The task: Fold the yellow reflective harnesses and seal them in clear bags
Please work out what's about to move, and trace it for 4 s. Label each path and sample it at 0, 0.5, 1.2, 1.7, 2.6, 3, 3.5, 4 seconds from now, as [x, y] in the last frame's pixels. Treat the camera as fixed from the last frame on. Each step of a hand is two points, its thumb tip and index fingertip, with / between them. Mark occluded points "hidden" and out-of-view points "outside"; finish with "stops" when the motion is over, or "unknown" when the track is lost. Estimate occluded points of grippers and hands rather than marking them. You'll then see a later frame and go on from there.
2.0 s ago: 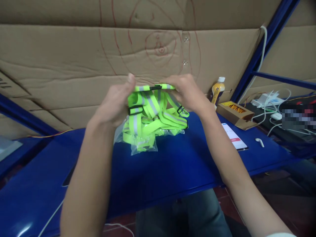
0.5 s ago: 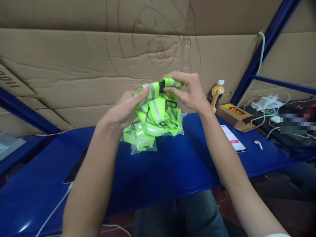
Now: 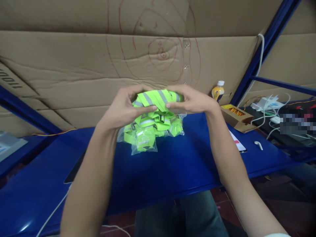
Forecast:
yellow reflective harness: [157, 107] [161, 110] [149, 108] [151, 110] [160, 107] [156, 111] [159, 107] [164, 101]
left hand: [162, 110]/[156, 98] [168, 97]/[160, 94] [158, 107]/[152, 99] [153, 96]/[152, 109] [159, 96]/[161, 97] [152, 92]/[153, 96] [158, 101]/[157, 95] unknown
right hand: [162, 109]/[161, 100] [160, 112]/[160, 107] [156, 116]/[142, 91] [160, 103]/[155, 101] [161, 105]/[163, 99] [159, 100]/[146, 93] [163, 117]/[163, 105] [165, 94]/[161, 87]

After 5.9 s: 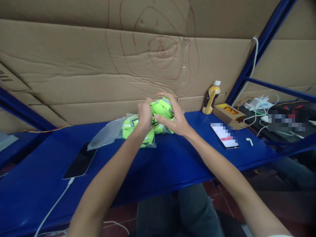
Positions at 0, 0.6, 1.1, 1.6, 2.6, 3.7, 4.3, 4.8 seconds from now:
yellow reflective harness: [161, 111] [172, 133] [173, 127] [168, 129] [168, 134] [167, 131] [185, 115] [181, 122]
clear zip bag: [106, 134] [106, 134] [106, 134] [106, 134] [106, 134] [104, 139] [146, 122] [149, 122]
left hand: [152, 98]/[156, 104] [170, 135]/[176, 129] [174, 122]/[176, 117] [168, 121]/[169, 122] [163, 129]/[167, 123] [122, 125]/[119, 124] [158, 129]/[157, 131] [156, 125]/[157, 119]
right hand: [155, 117]/[157, 96] [169, 117]/[165, 126] [176, 122]/[172, 120] [169, 131]/[165, 120] [163, 132]/[166, 124] [167, 127]/[169, 120] [185, 110]/[187, 105] [180, 117]/[182, 111]

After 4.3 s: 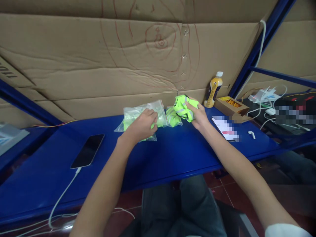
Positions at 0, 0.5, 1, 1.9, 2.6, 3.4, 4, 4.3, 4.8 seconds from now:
yellow reflective harness: [185, 108] [181, 115] [180, 119] [183, 119] [179, 123] [179, 123] [176, 125] stops
clear zip bag: [146, 115] [148, 116] [153, 119] [158, 123] [156, 125] stops
left hand: [158, 123]/[157, 124] [156, 119]/[158, 113] [161, 116]/[157, 118] [174, 132]/[174, 116] [175, 131]/[172, 115] [179, 137]/[173, 114] [171, 142]/[172, 109] [175, 140]/[170, 111] [181, 139]/[171, 108]
right hand: [185, 103]/[187, 98] [179, 110]/[182, 105] [179, 114]/[176, 111] [179, 118]/[179, 111] [173, 117]/[174, 117] [174, 127]/[173, 116] [169, 124]/[169, 120] [169, 124]/[169, 118] [175, 115]/[169, 117]

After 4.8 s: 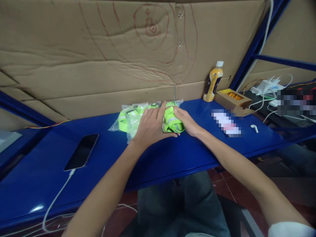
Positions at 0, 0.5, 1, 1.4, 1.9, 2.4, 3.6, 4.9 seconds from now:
yellow reflective harness: [172, 121] [173, 121] [171, 123] [171, 123] [167, 122] [166, 124] [150, 132] [161, 123]
clear zip bag: [152, 123] [152, 122] [153, 124] [153, 124] [152, 125] [158, 125] [148, 126] [161, 121]
left hand: [179, 136]/[166, 104] [173, 141]/[167, 102] [170, 125]/[167, 115] [169, 126]/[166, 114] [165, 127]/[163, 119] [170, 129]/[169, 117] [142, 104]/[150, 95] [153, 104]/[152, 111]
right hand: [170, 110]/[165, 113] [167, 120]/[166, 111] [164, 119]/[164, 113] [164, 119]/[167, 116] [160, 129]/[161, 116] [165, 130]/[168, 123] [168, 102]/[165, 96] [170, 105]/[170, 108]

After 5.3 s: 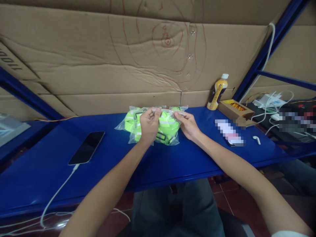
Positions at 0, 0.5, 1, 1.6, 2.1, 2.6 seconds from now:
yellow reflective harness: [166, 129] [168, 131] [169, 131] [165, 125] [193, 111] [193, 112]
clear zip bag: [166, 126] [167, 128] [168, 129] [165, 123] [194, 110] [195, 111]
bagged yellow harness: [137, 130] [137, 130] [137, 130] [137, 130] [144, 129] hidden
left hand: [162, 108]/[160, 115] [169, 113]/[165, 114] [171, 114]/[168, 114] [155, 105]/[156, 107] [154, 123]/[150, 111] unknown
right hand: [175, 113]/[173, 114] [174, 114]/[174, 113] [172, 115]/[174, 115] [162, 131]/[170, 107] [192, 108]/[197, 107] [183, 113]/[188, 107]

